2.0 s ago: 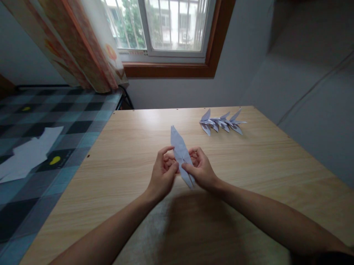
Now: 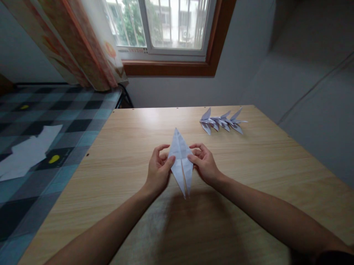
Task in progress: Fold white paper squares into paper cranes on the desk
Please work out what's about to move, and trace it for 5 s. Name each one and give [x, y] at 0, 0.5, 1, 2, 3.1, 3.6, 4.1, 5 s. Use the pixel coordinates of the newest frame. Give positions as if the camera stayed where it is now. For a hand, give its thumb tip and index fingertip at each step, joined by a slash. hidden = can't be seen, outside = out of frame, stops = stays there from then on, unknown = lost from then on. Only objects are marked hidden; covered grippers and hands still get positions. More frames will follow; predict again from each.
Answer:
white origami crane paper: [181, 160] [180, 158] [181, 158] [174, 155] [181, 160] [177, 154] [168, 152] [178, 151]
left hand: [176, 157]/[169, 149] [175, 160]/[169, 151] [172, 160]/[172, 160] [171, 153]/[168, 151] [177, 159]/[179, 155] [166, 150]/[152, 148] [165, 155]/[158, 149] [158, 153]/[146, 139]
right hand: [187, 156]/[191, 150] [189, 155]/[192, 150] [192, 158]/[187, 157] [184, 163]/[180, 157] [185, 169]/[193, 167] [189, 172]/[196, 169] [185, 168]/[188, 169] [200, 148]/[198, 142]

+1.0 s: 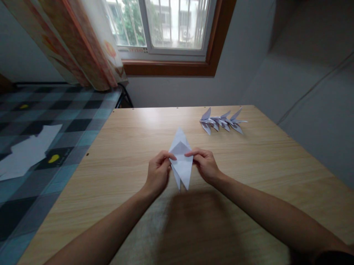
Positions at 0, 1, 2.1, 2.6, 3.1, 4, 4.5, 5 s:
white origami crane paper: [181, 158] [175, 155] [181, 160] [177, 153] [168, 152] [178, 150] [184, 156] [183, 157]
left hand: [172, 160]/[172, 160] [171, 153]/[168, 151] [177, 159]/[179, 155] [166, 150]/[152, 148] [165, 155]/[158, 149] [158, 153]/[146, 139] [171, 165]/[182, 154] [183, 172]/[181, 153]
right hand: [192, 157]/[187, 157] [184, 163]/[180, 157] [185, 168]/[193, 166] [189, 172]/[196, 169] [184, 168]/[188, 169] [200, 148]/[198, 142] [205, 144]/[214, 123] [192, 157]/[194, 139]

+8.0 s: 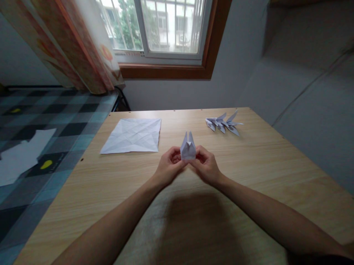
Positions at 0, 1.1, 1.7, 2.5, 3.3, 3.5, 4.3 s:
white origami crane paper: [188, 149] [189, 153] [184, 155] [165, 144] [187, 156] stops
left hand: [190, 161]/[185, 154] [181, 158]/[186, 160] [185, 158]/[183, 150] [168, 143]/[168, 150] [186, 158]/[179, 146] [187, 157]/[178, 144] [190, 160]/[185, 157]
right hand: [188, 160]/[193, 161] [197, 152]/[189, 156] [187, 159]/[191, 152] [188, 158]/[190, 155] [188, 158]/[193, 159] [188, 158]/[193, 161] [188, 159]/[196, 164]

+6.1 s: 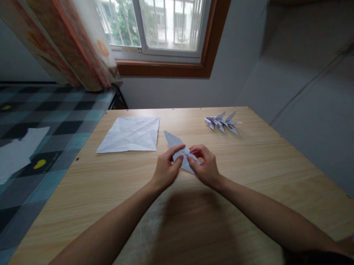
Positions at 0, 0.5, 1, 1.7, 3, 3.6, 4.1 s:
white origami crane paper: [182, 153] [184, 155] [192, 168] [188, 162] [187, 150] [186, 155] [186, 156]
left hand: [182, 157]/[185, 148] [185, 155]/[170, 137] [193, 165]/[184, 163] [189, 158]/[180, 158] [177, 153]/[179, 153] [187, 158]/[182, 144] [183, 154]/[180, 155]
right hand: [189, 158]/[191, 153] [189, 158]/[190, 143] [194, 168]/[187, 159] [190, 159]/[194, 155] [195, 148]/[197, 148] [192, 152]/[193, 147] [197, 149]/[191, 147]

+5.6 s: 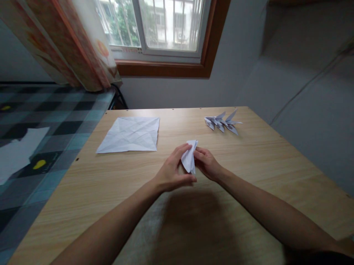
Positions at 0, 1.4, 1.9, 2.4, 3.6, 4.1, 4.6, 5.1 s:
white origami crane paper: [189, 157] [177, 156] [178, 155] [178, 154] [179, 157] [179, 158] [185, 153] [190, 155]
left hand: [197, 180]/[193, 146] [172, 151]/[164, 138] [174, 152]/[169, 143] unknown
right hand: [192, 153]/[188, 156] [188, 159]/[191, 163] [195, 148]/[195, 151] [185, 161]/[183, 143] [189, 156]/[186, 144] [188, 155]/[190, 157] [201, 145]/[203, 149] [210, 146]/[214, 146]

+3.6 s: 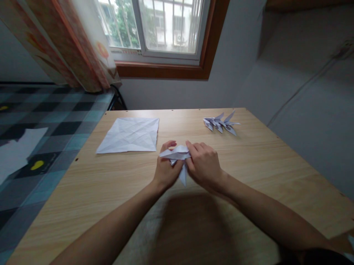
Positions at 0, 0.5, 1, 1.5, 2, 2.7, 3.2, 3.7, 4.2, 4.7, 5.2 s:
white origami crane paper: [179, 157] [179, 158] [184, 152] [190, 155] [194, 158] [196, 162] [192, 140] [135, 130] [131, 133] [127, 132] [127, 132]
left hand: [181, 160]/[178, 146] [179, 161]/[174, 143] [175, 152]/[165, 139] [168, 150]/[159, 136] [179, 164]/[187, 154] [181, 189]/[183, 155] [164, 147]/[162, 156] [123, 132]/[113, 133] [153, 139]/[148, 129] [151, 134]/[148, 127] [177, 151]/[177, 150]
right hand: [188, 156]/[185, 145] [188, 155]/[189, 157] [200, 145]/[202, 149] [209, 146]/[213, 146] [192, 156]/[190, 145] [220, 177]/[213, 160] [228, 139]/[227, 139] [213, 128]/[214, 120] [208, 129]/[210, 125] [209, 126]/[216, 120] [211, 124]/[210, 125]

